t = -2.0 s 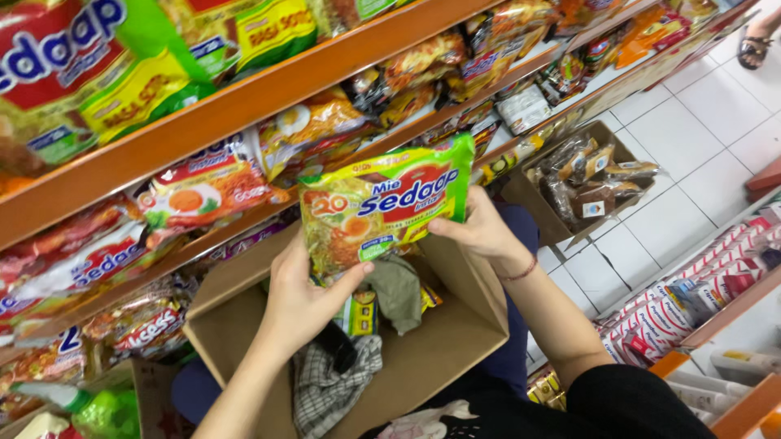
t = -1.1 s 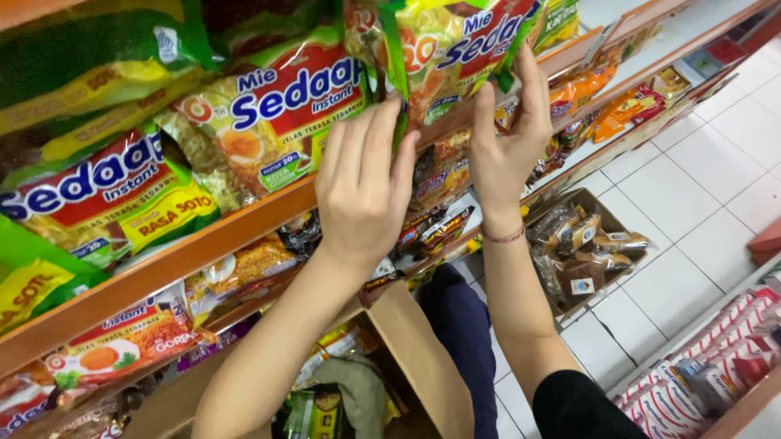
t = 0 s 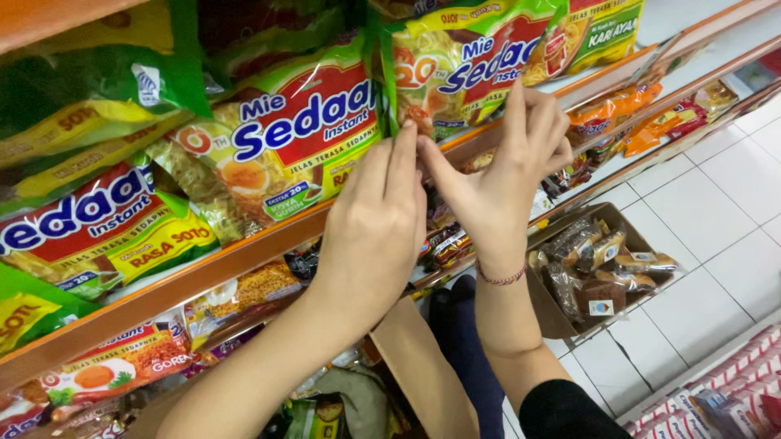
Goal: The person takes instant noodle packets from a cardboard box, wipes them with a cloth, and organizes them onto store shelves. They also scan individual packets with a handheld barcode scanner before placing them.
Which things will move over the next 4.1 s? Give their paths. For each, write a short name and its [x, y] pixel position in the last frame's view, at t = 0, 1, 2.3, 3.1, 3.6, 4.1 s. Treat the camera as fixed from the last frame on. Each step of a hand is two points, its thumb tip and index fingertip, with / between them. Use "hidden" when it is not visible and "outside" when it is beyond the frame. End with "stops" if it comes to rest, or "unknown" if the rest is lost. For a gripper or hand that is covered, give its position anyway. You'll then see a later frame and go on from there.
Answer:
green Mie Sedaap noodle packet: [315, 420] [315, 420] [305, 389] [323, 402] [412, 353] [392, 371]
olive green cloth: [359, 400] [359, 400] [359, 400] [352, 374] [349, 363] [330, 387]
left hand: [415, 181]/[406, 125] [269, 394]/[247, 379] [310, 407]/[296, 367] [293, 412]/[289, 361] [387, 392]/[370, 386] [308, 400]/[318, 386]
right hand: [419, 146]/[504, 83] [294, 351]/[282, 333] unknown

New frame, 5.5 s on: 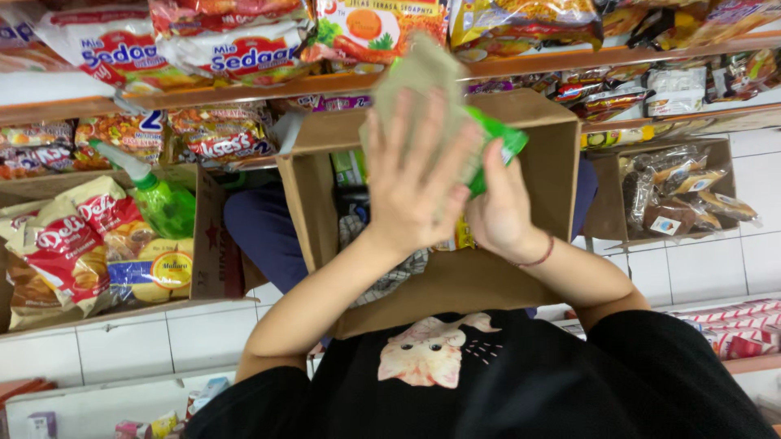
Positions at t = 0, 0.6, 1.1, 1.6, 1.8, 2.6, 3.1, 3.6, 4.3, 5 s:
green Mie Sedaap noodle packet: [478, 144] [484, 102] [540, 100] [494, 137] [508, 111] [480, 157] [469, 120] [608, 118] [518, 150] [538, 143]
olive green cloth: [421, 104] [460, 150] [408, 149] [434, 148] [457, 172] [439, 120] [456, 147] [469, 172] [449, 200] [449, 200]
white checkered cloth: [384, 271] [384, 271] [384, 271] [384, 271] [384, 271] [384, 271] [384, 271] [384, 271] [385, 244] [423, 174]
left hand: [467, 178]/[474, 123] [473, 208]/[511, 180] [402, 193]/[389, 107] [456, 208]/[439, 173] [453, 226]/[476, 211] [458, 193]/[468, 146] [475, 199]/[491, 152] [459, 208]/[465, 187] [402, 266]/[386, 233] [388, 218]/[392, 165]
right hand: [501, 145]/[470, 120] [568, 111]/[500, 80] [651, 96]/[590, 54] [533, 137]/[519, 77] [550, 118]/[518, 82] [521, 147]/[476, 122] [531, 119]/[478, 104] [712, 105]/[669, 76] [591, 121]/[549, 105] [615, 124]/[583, 94]

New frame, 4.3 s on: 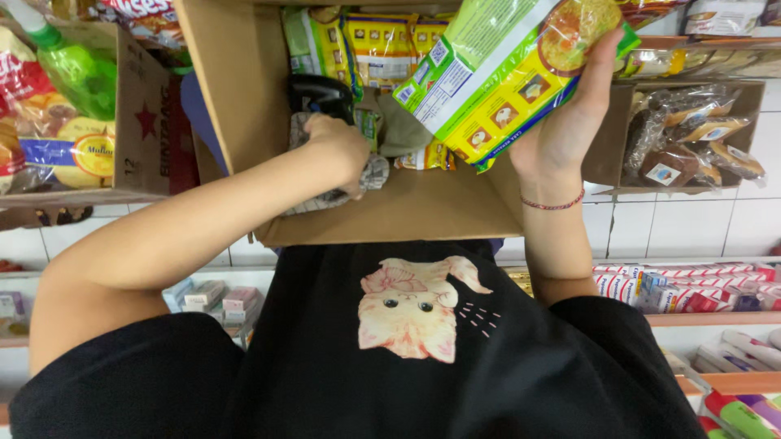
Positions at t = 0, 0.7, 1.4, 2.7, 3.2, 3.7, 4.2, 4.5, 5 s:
green Mie Sedaap noodle packet: [512, 71] [541, 63] [537, 46] [530, 94] [491, 49] [489, 48] [466, 137] [548, 107] [508, 106]
white checkered cloth: [336, 171] [303, 72] hidden [411, 183] [490, 253] [515, 251] [394, 56] [378, 88] [342, 197]
left hand: [358, 198]/[346, 157] [308, 138]/[319, 58] [473, 115]/[494, 49] [451, 219]/[446, 176] [449, 238]/[480, 260] [472, 234]/[495, 233] [395, 3]/outside [365, 124]/[367, 86] [397, 171]/[360, 160]
right hand: [619, 40]/[569, 7] [650, 49]/outside [570, 62]/[503, 35] [542, 92]/[543, 23] [576, 121]/[472, 82] [559, 112]/[472, 48] [529, 156]/[455, 89] [615, 148]/[569, 84] [511, 168]/[532, 64]

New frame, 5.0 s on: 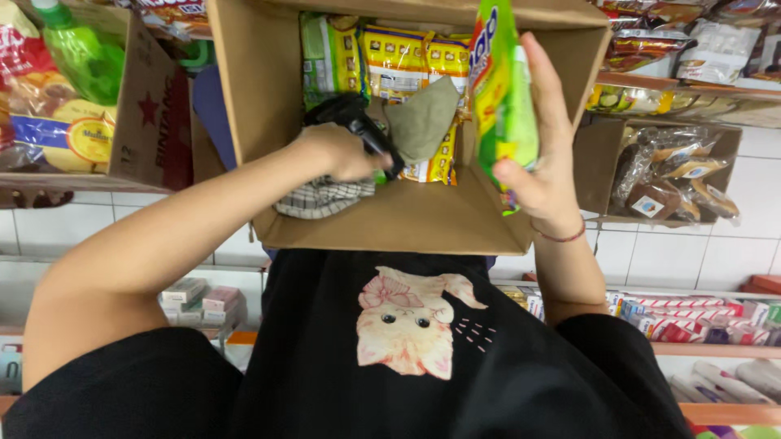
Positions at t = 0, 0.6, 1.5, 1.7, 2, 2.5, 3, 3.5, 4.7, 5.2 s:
green Mie Sedaap noodle packet: [503, 104] [461, 101] [434, 95] [429, 134] [424, 101] [446, 25] [537, 27] [532, 38] [459, 11] [442, 16]
black handheld barcode scanner: [344, 118] [325, 108] [317, 58] [381, 92] [345, 38] outside [382, 25] [374, 53] [387, 168] [393, 194]
left hand: [387, 169]/[350, 156] [356, 114]/[337, 132] [338, 155]/[342, 85] [354, 174]/[372, 117] [324, 145]/[340, 63] [271, 67]/outside [423, 121]/[421, 96] [422, 123]/[417, 99] [374, 202]/[383, 158] [374, 230]/[388, 171]
right hand: [502, 167]/[529, 63] [443, 161]/[484, 57] [421, 160]/[440, 82] [405, 175]/[424, 105] [440, 123]/[525, 8] [483, 99]/[477, 45] [500, 87]/[491, 39] [496, 84]/[494, 42] [477, 80]/[484, 18] [472, 83]/[470, 24]

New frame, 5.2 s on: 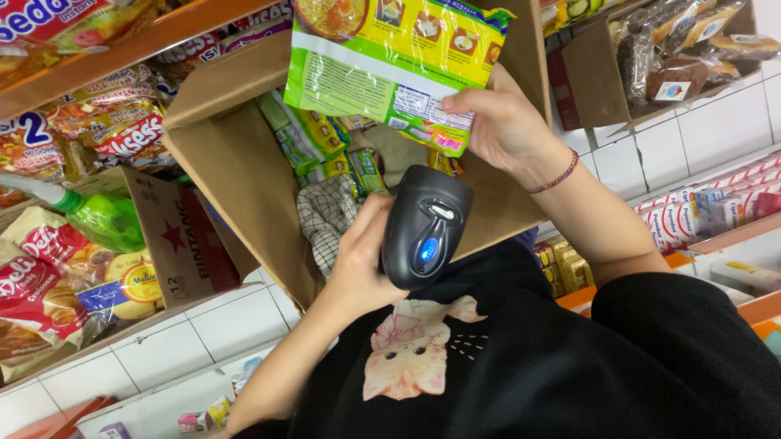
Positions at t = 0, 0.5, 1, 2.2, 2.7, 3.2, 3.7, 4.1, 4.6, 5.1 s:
green Mie Sedaap noodle packet: [397, 67] [429, 65] [445, 68] [421, 163] [429, 132] outside hidden hidden hidden hidden
black handheld barcode scanner: [426, 227] [376, 177] [319, 176] [306, 165] stops
left hand: [425, 262]/[413, 209] [376, 229]/[343, 174] [335, 213]/[324, 197] [403, 277]/[319, 189] [373, 250]/[275, 155] unknown
right hand: [447, 105]/[422, 59] [468, 101]/[461, 36] [476, 119]/[480, 49] [474, 175]/[470, 104] [507, 179]/[497, 75] outside unknown

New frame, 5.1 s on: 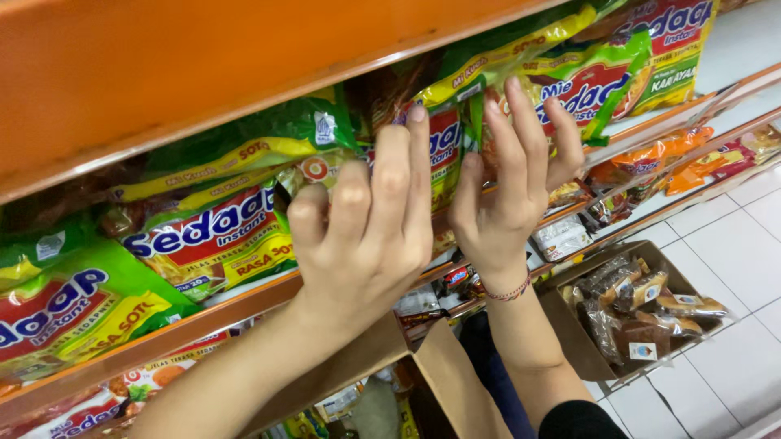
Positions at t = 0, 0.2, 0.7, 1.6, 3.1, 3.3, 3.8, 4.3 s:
green Mie Sedaap noodle packet: [494, 61] [466, 71] hidden hidden hidden hidden hidden hidden
yellow Mie Sedaap noodle packet: [342, 400] [342, 400] [342, 400] [342, 400] [329, 401] outside [379, 426] [392, 399]
left hand: [401, 164]/[405, 116] [409, 212]/[417, 167] [355, 367]/[345, 336] [332, 428]/[325, 396] [329, 406]/[332, 401] outside [349, 429]/[339, 402] [377, 395]/[384, 375]
right hand: [479, 151]/[492, 109] [469, 171]/[489, 138] [474, 300]/[499, 264] [357, 390]/[342, 384] [350, 404]/[336, 395] [347, 423]/[324, 388] [399, 410]/[400, 382] [408, 382]/[411, 362]

